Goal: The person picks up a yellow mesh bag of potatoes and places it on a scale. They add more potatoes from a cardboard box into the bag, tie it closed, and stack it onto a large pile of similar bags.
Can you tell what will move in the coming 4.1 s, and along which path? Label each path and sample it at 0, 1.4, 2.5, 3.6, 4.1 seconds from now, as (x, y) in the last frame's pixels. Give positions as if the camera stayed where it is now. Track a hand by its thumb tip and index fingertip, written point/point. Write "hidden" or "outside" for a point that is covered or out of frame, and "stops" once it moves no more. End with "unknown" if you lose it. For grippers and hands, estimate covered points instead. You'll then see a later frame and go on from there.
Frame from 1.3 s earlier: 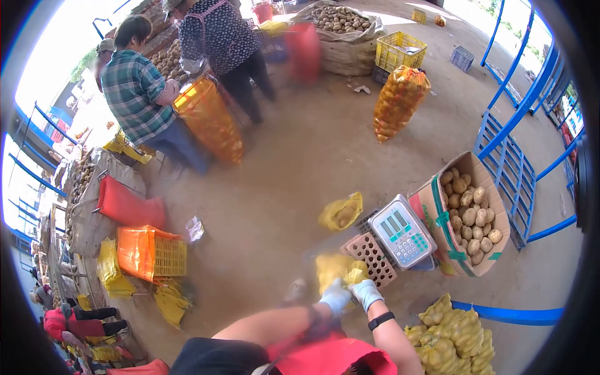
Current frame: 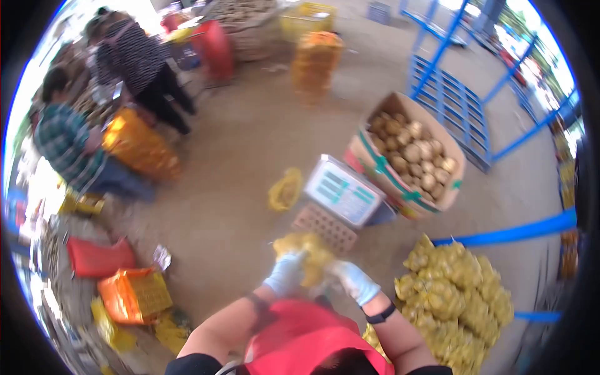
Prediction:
yellow mesh bag of potatoes: (306, 257) outside outside hidden hidden
left hand: (301, 268)/(306, 256) outside outside (272, 203)/(267, 207) (259, 199)/(259, 203)
right hand: (326, 266)/(320, 271) outside outside (282, 263)/(284, 262) (276, 243)/(278, 242)

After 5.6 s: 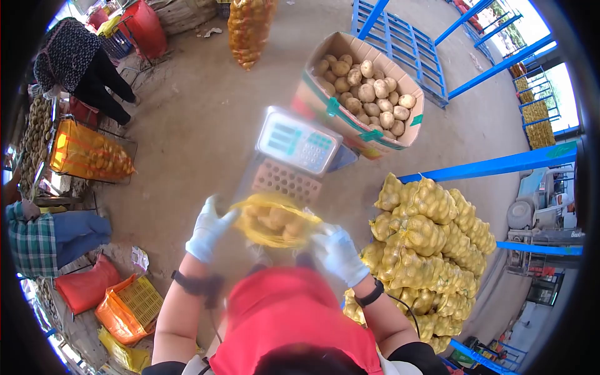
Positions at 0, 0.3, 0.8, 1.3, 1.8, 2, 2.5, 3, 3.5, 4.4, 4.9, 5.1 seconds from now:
yellow mesh bag of potatoes: (275, 221) (271, 229) (268, 235) (281, 214) (274, 214) (277, 215) stops
large pale potato: hidden hidden hidden hidden hidden hidden (368, 96) (388, 119) (386, 120) hidden hidden hidden
small potato: hidden hidden hidden hidden hidden hidden hidden hidden hidden hidden (343, 54) (365, 66)
left hand: (231, 212)/(221, 199) (236, 241)/(229, 235) (234, 251)/(236, 239) (252, 222)/(246, 214) (264, 234)/(262, 235) (267, 237)/(269, 235) (256, 236)/(258, 244) (254, 235)/(256, 241) (259, 233)/(258, 236) (257, 238)/(263, 247) (275, 259)/(252, 247) (269, 253)/(253, 247)
right hand: (319, 245)/(316, 236) (328, 235)/(344, 212) (317, 240)/(314, 236) (325, 213)/(332, 203) (284, 222)/(283, 220) (281, 236)/(278, 228) (383, 96)/(384, 90) (396, 122)/(387, 113) (382, 113)/(378, 113) (320, 77)/(319, 76) (342, 53)/(346, 51) (364, 65)/(372, 60)

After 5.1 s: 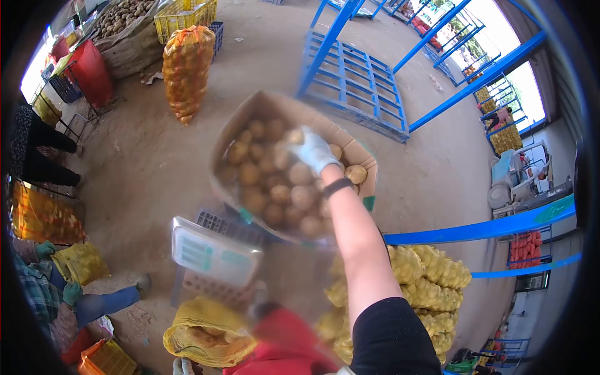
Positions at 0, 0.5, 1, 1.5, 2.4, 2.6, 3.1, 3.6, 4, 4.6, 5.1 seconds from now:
white paper label: hidden hidden hidden hidden hidden hidden hidden (319, 228) (337, 215) (276, 297) (209, 341)
white paper label: hidden hidden hidden hidden hidden hidden hidden hidden (328, 208) (308, 195) (308, 195)
round potato: hidden hidden hidden (304, 204) (257, 321) (210, 332) (222, 333) stops
left hand: (202, 369)/(188, 359) (185, 352)/(189, 353) (184, 362)/(184, 359) (184, 360)/(185, 357) (185, 354)/(188, 352) (191, 355)/(194, 351) (187, 356)/(189, 355) (173, 359)/(177, 358) (167, 354)/(170, 354) (177, 349)/(160, 339) (162, 359)/(155, 349)
right hand: (293, 139)/(307, 127) (291, 216)/(287, 189) (326, 180)/(329, 178) (301, 199)/(305, 199) (242, 343)/(226, 314) (202, 350)/(198, 329) (305, 231)/(315, 217) (325, 222)/(321, 211) (354, 209)/(357, 202) (270, 337)/(275, 333) (251, 363)/(251, 349)

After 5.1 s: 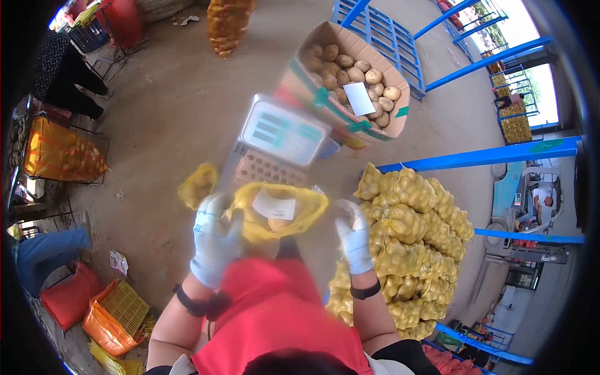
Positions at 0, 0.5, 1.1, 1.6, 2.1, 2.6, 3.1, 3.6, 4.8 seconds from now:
yellow mesh bag of potatoes: (277, 211) (283, 230) (264, 217) (276, 213) (276, 207) (275, 220) (277, 219) (266, 204) (279, 213)
left hand: (240, 213)/(235, 200) (271, 211)/(276, 204) (266, 206)/(284, 212) (271, 225)/(267, 221) (274, 220)/(277, 217) (271, 217)/(271, 217) (275, 216)/(275, 215) (272, 221)/(260, 208) (270, 224)/(263, 210)
right hand: (325, 221)/(329, 202) (352, 220)/(343, 194) (343, 305)/(325, 297) (289, 192)/(288, 192) (281, 231)/(276, 227) (276, 204)/(277, 199) (268, 188)/(266, 186) (267, 213)/(269, 212) (276, 213)/(269, 209)

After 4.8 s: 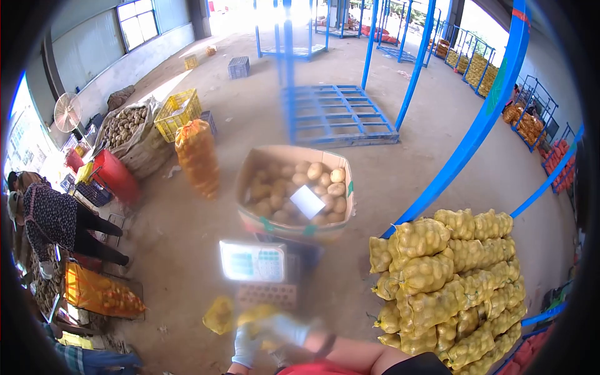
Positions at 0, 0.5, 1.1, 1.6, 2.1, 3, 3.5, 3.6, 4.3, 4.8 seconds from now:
yellow mesh bag of potatoes: (262, 325) (312, 362) outside (487, 337) (474, 323) hidden hidden hidden hidden hidden
yellow mesh bag of potatoes: (219, 316) hidden hidden hidden hidden (214, 312) (183, 318) (182, 325) (240, 328) (234, 331)
left hand: (261, 334)/(252, 326) (290, 343)/(285, 341) (471, 370)/(468, 372) (523, 310)/(525, 303) (407, 343)/(402, 340) (226, 329)/(230, 333) (176, 342)/(179, 344) (169, 350)/(171, 352) (207, 346)/(210, 342) (205, 347)/(202, 343)
right hand: (259, 326)/(256, 324) (272, 346)/(272, 352) outside (476, 363)/(471, 348) (448, 339)/(446, 337) (220, 303)/(224, 301) (207, 320)/(212, 322) (212, 330)/(216, 331) (279, 331)/(281, 329) (269, 323)/(271, 310)

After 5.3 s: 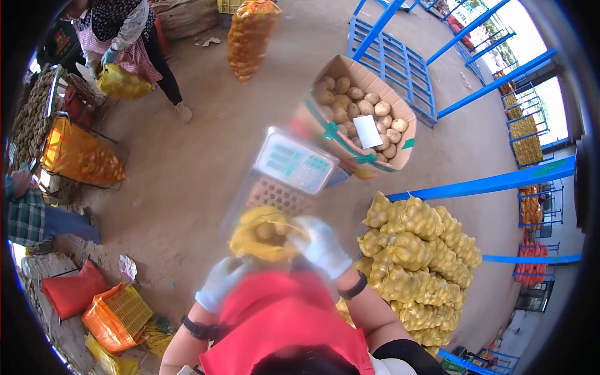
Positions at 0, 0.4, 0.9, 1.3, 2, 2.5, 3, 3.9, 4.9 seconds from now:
yellow mesh bag of potatoes: (265, 235) (272, 235) (261, 236) (270, 235) (270, 235) (262, 243) (264, 255) (268, 232) (277, 251)
white paper label: (367, 131) (367, 131) (367, 131) (350, 135) (288, 230) (267, 221) (266, 224) (265, 228) hidden
brown potato: hidden (342, 133) (272, 242) (278, 239) hidden hidden hidden hidden hidden
left hand: (249, 266)/(249, 267) (254, 262)/(253, 267) (264, 259)/(265, 258) (264, 255)/(264, 263) (257, 226)/(246, 211) (249, 217)/(247, 222) (280, 203)/(284, 214) (270, 227)/(286, 237) (276, 239)/(278, 231)
right hand: (293, 236)/(296, 221) (339, 130)/(344, 128) (283, 252)/(269, 231) (356, 129)/(362, 108) (306, 235)/(305, 226) (277, 231)/(274, 225) (286, 240)/(285, 231) (283, 237)/(283, 237) (248, 217)/(246, 214)

